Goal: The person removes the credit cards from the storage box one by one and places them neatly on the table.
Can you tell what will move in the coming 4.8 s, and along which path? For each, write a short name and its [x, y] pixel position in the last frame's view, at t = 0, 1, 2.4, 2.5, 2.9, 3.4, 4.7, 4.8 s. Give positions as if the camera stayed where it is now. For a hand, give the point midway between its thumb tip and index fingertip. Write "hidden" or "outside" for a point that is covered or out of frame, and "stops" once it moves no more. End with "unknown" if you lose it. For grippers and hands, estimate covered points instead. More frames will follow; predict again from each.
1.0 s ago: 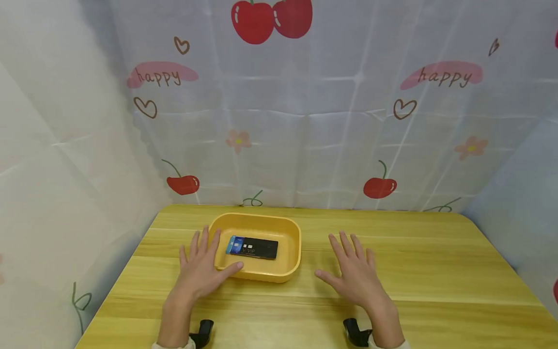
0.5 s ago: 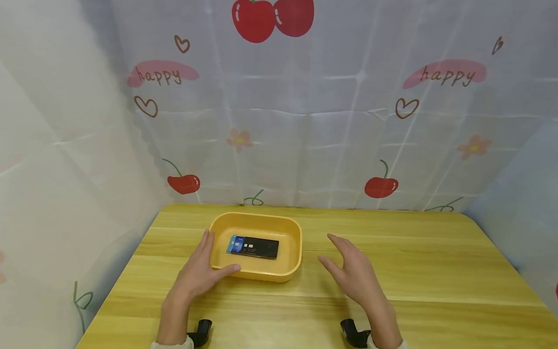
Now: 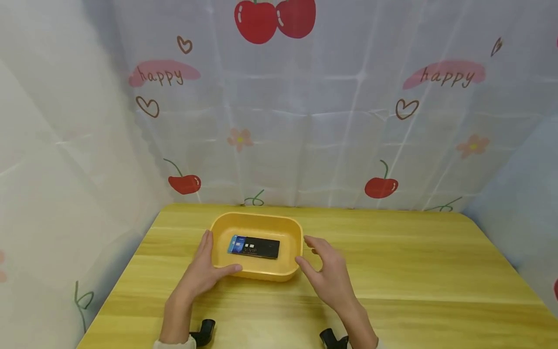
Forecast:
black credit card: [264, 248] [264, 248] [264, 248] [264, 248] [254, 245] [253, 242] stops
right hand: [301, 249] [258, 240] [249, 243] stops

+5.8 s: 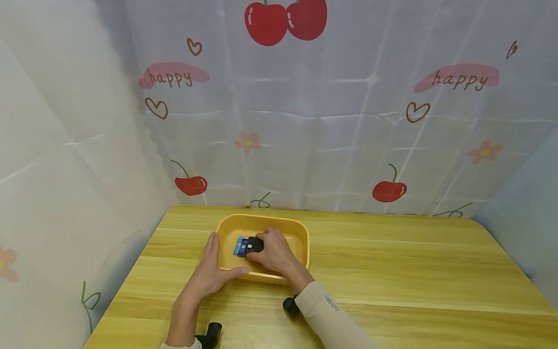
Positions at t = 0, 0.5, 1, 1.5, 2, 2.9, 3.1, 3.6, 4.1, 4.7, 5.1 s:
black credit card: [258, 244] [259, 243] [265, 244] [287, 247] [310, 250] [328, 250] [334, 251] [333, 254] stops
right hand: [253, 247] [253, 244] [259, 243] [280, 246] [302, 248] [320, 248] [326, 250] [326, 253] stops

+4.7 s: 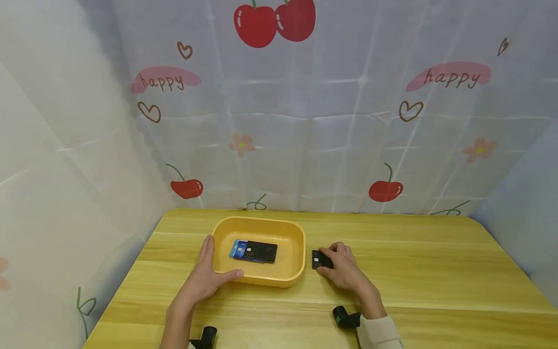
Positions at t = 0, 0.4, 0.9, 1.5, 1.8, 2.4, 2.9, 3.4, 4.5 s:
black credit card: [261, 252] [261, 252] [261, 252] [261, 252] [261, 252] [261, 252] [261, 252] [261, 252] [251, 245]
right hand: [321, 259] [321, 257] [319, 252] [316, 240] [306, 241] [290, 242] [272, 236] [255, 240] [248, 242]

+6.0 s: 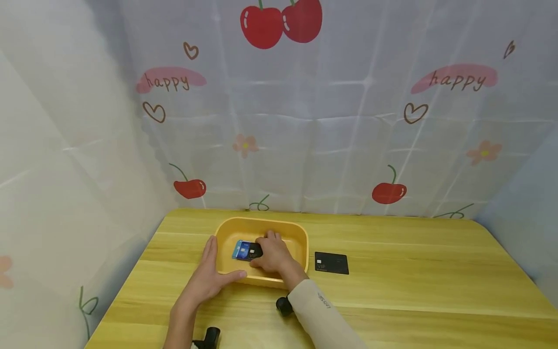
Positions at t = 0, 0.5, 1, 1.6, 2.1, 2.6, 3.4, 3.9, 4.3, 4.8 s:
black credit card: [257, 250] [257, 248] [257, 245] [255, 244] [253, 245] [251, 244] [273, 243] [294, 250] [313, 248] [330, 247]
right hand: [255, 253] [254, 251] [256, 247] [251, 246] [251, 245] [249, 243] [269, 243] [290, 250] [310, 248] [326, 247]

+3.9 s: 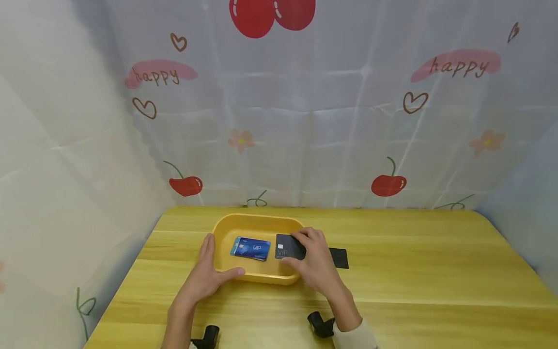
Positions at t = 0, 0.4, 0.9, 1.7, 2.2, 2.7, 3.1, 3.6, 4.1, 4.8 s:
black credit card: [291, 247] [311, 244] [328, 243] [357, 254] [361, 257] stops
right hand: [288, 247] [308, 245] [324, 243] [354, 253] [357, 259] stops

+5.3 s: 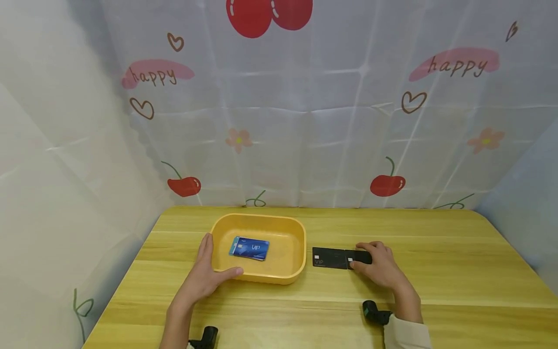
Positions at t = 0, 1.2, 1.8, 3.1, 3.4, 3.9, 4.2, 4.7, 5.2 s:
right hand: [355, 256] [318, 237] [292, 240] [243, 231] [243, 236] [242, 240] [243, 242] [245, 247] [247, 249]

